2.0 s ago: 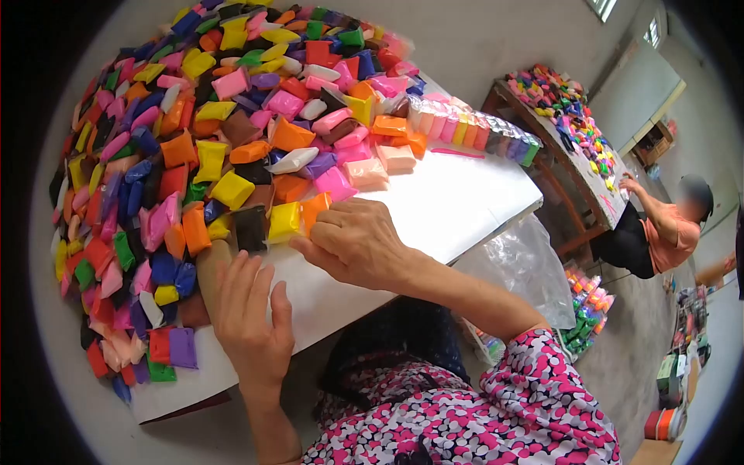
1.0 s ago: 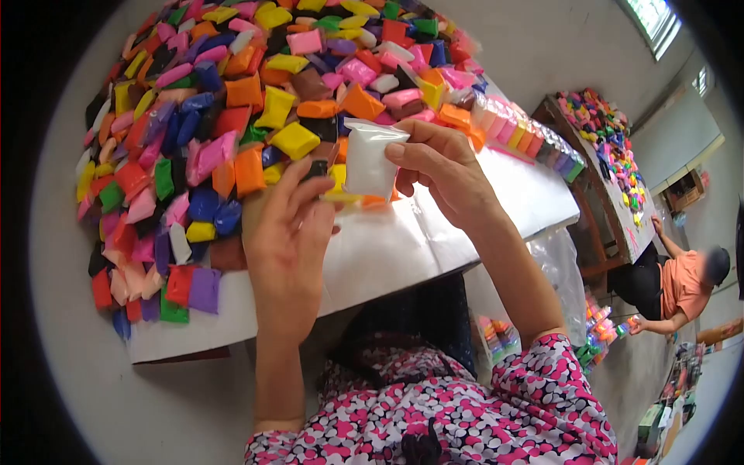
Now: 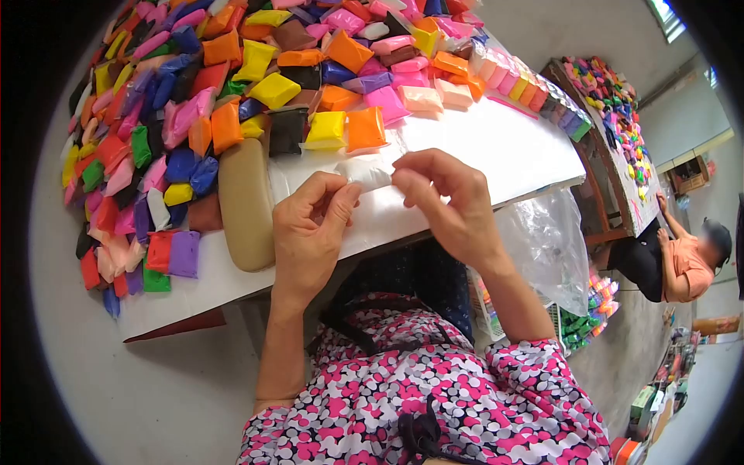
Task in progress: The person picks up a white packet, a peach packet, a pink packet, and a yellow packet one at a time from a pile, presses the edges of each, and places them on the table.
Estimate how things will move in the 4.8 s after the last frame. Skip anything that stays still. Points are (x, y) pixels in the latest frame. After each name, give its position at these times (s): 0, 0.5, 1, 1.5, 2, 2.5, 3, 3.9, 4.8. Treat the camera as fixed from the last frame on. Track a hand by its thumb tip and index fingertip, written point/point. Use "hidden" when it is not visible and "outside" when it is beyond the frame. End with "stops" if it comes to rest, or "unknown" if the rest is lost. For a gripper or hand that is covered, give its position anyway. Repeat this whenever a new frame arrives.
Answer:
white clay packet: (367, 173) (370, 173) (373, 178) (325, 191) (280, 176) (275, 174) (279, 179) (272, 183) (274, 177)
left hand: (357, 188)/(357, 193) (356, 192)/(349, 197) (352, 210)/(348, 203) (295, 231)/(281, 208) (273, 228)/(239, 188) (239, 192)/(231, 151) (285, 192)/(287, 154) (257, 196)/(242, 159) (281, 212)/(249, 145)
right hand: (395, 179)/(399, 170) (393, 193)/(403, 190) (411, 179)/(398, 170) (339, 209)/(306, 159) (297, 207)/(283, 156) (292, 211)/(281, 157) (302, 189)/(297, 150) (300, 203)/(287, 157) (298, 202)/(292, 161)

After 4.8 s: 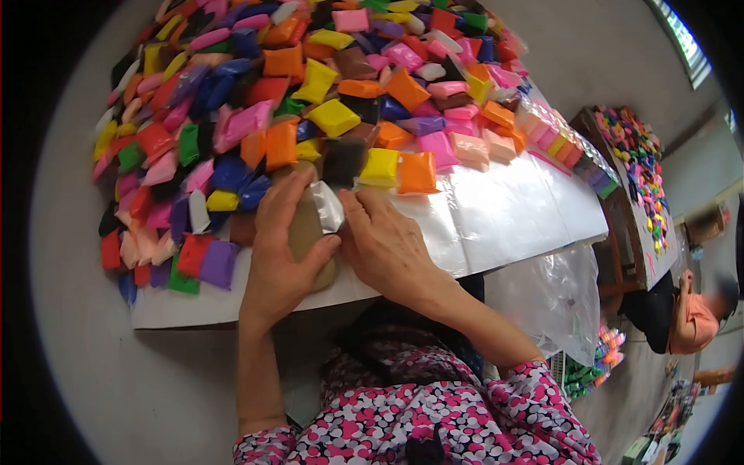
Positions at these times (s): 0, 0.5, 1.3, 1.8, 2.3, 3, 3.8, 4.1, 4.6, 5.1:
peach clay packet: (146, 241) (146, 241) (146, 238) (229, 228) (395, 246) (440, 277) (453, 253) (466, 222) (465, 242) (454, 246)
left hand: (330, 242)/(309, 173) (328, 244)/(301, 177) (151, 232)/(140, 242) (236, 240)/(208, 221) (371, 271)/(381, 249) (414, 252)/(420, 245) (432, 236)/(434, 240) (450, 254)/(441, 244) (455, 235)/(452, 214) (456, 240)/(454, 231)
right hand: (347, 234)/(347, 194) (345, 240)/(347, 194) (381, 244)/(373, 206) (334, 259)/(331, 210) (425, 260)/(431, 242) (454, 252)/(452, 244) (490, 238)/(475, 243) (457, 251)/(486, 215) (475, 237)/(478, 217) (476, 223)/(475, 223)

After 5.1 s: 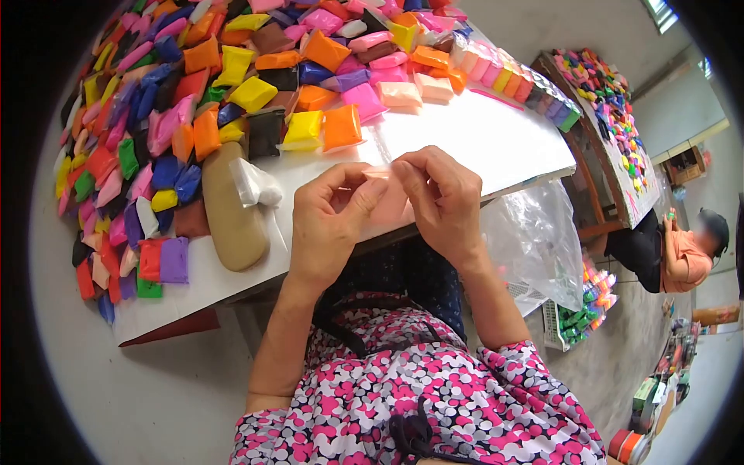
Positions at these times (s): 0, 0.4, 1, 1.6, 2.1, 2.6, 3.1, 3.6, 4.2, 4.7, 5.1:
peach clay packet: (385, 194) (376, 188) (383, 179) (379, 181) (380, 186) (304, 165) (271, 167) (275, 164) (277, 171) stops
pink clay packet: (109, 189) (109, 189) (109, 189) (109, 189) (109, 189) (109, 189) (109, 189) (109, 189) (109, 189) (110, 184) (156, 172)
left hand: (380, 185)/(380, 177) (362, 170)/(368, 170) (364, 206)/(359, 202) (365, 208)/(359, 207) (351, 214)/(346, 207) (236, 209)/(214, 168) (259, 205)/(221, 151) (239, 225)/(208, 180) (164, 222)/(146, 196) (103, 204)/(99, 201) (126, 206)/(128, 203)
right hand: (400, 164)/(401, 164) (391, 169)/(392, 167) (400, 151)/(401, 172) (399, 203)/(406, 202) (405, 212)/(372, 166) (307, 194)/(300, 147) (283, 187)/(280, 149) (288, 190)/(281, 153) (299, 202)/(291, 154) (332, 200)/(321, 158) (275, 177)/(257, 106)

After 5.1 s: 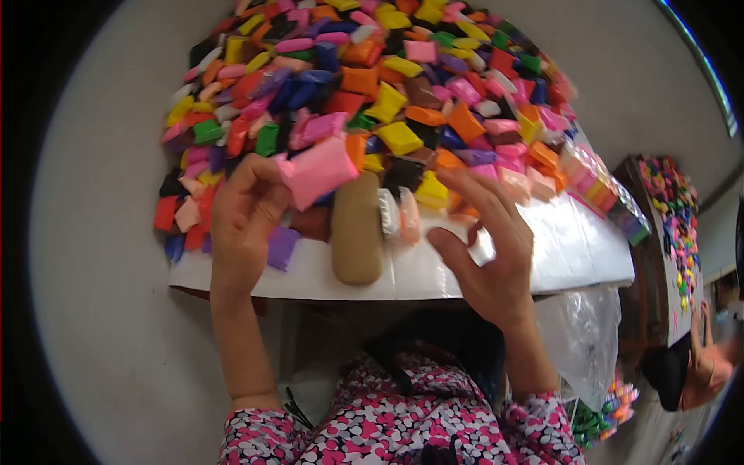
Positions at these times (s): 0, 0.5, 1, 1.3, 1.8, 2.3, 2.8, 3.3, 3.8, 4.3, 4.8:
pink clay packet: (319, 171) (429, 246) (454, 263) (507, 247) (497, 259) (494, 268) (487, 269) (485, 269) (483, 276) (480, 273) (477, 280)
left hand: (286, 185)/(288, 184) (396, 225)/(404, 235) (432, 209)/(439, 220) (500, 276)/(488, 274) (493, 272)/(481, 278) (473, 272)/(475, 270) (472, 268)/(471, 271) (470, 284)/(465, 286) (467, 290)/(469, 284) (478, 292)/(479, 257) (487, 295)/(486, 278)
right hand: (436, 228)/(448, 173) (464, 226)/(455, 212) (497, 261)/(501, 264) (534, 254)/(536, 263) (512, 265)/(520, 271) (510, 270)/(518, 280) (493, 288)/(507, 291) (492, 290)/(503, 297) (507, 266)/(501, 265) (507, 270)/(501, 273) (496, 268)/(498, 269)

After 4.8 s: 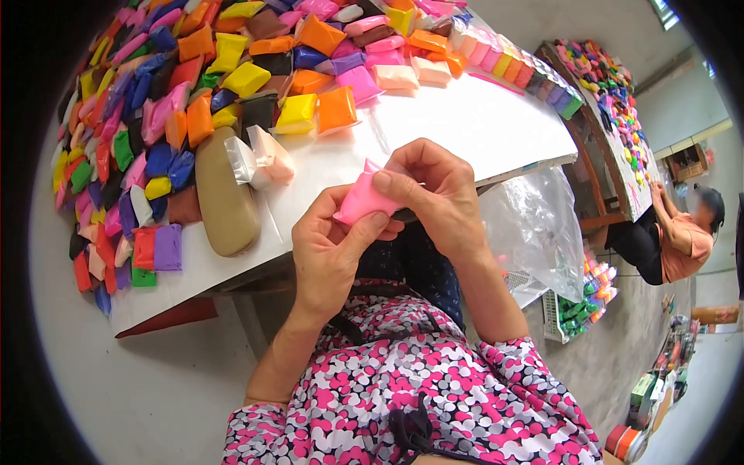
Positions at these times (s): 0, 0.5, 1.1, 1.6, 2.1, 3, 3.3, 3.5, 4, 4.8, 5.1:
pink clay packet: (367, 198) (370, 200) (379, 189) (355, 192) (371, 193) (295, 129) (294, 139) (302, 143) (317, 161) (363, 142) (378, 134)
left hand: (381, 211)/(377, 191) (331, 188)/(369, 187) (396, 240)/(355, 164) (338, 206)/(385, 185) (338, 180)/(393, 177) (210, 231)/(226, 212) (192, 208)/(198, 177) (200, 196)/(201, 166) (224, 207)/(217, 177) (256, 191)/(226, 132) (243, 198)/(217, 142)
right hand: (378, 174)/(386, 176) (382, 164)/(386, 171) (381, 157)/(386, 164) (397, 189)/(352, 153) (390, 211)/(344, 159) (307, 155)/(296, 111) (307, 161)/(294, 117) (313, 167)/(301, 120) (326, 186)/(313, 136) (366, 171)/(374, 119) (381, 161)/(391, 114)

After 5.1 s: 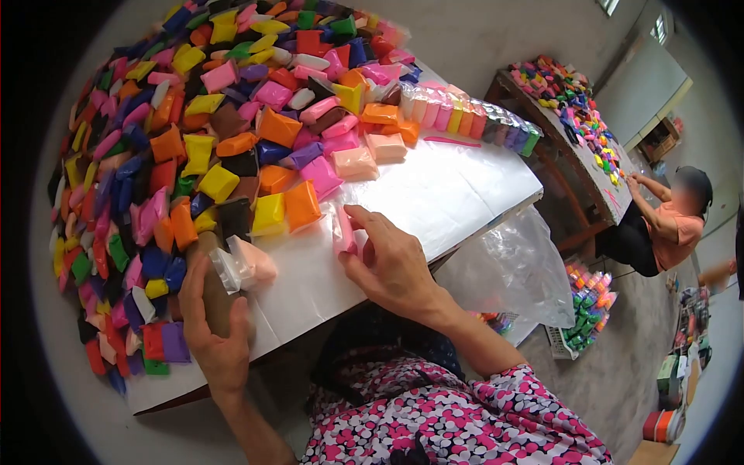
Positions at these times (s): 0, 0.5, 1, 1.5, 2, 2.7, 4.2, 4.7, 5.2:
pink clay packet: (342, 230) (337, 216) stops
peach clay packet: hidden hidden (69, 226) (69, 226) (69, 226) (69, 226) (350, 288) (346, 292) (351, 275)
left hand: (235, 303)/(203, 258) (228, 307)/(204, 270) (197, 318)/(184, 301) (106, 329)/(100, 320) (82, 352)/(78, 340) (59, 246)/(55, 242) (349, 292)/(356, 270) (347, 296)/(349, 270) (356, 287)/(342, 251)
right hand: (349, 254)/(351, 209) (345, 242)/(351, 199) (340, 234)/(349, 195) (360, 234)/(373, 195) (367, 236)/(369, 204) (364, 239)/(366, 210) (362, 280)/(367, 252) (361, 277)/(359, 246) (369, 261)/(363, 232)

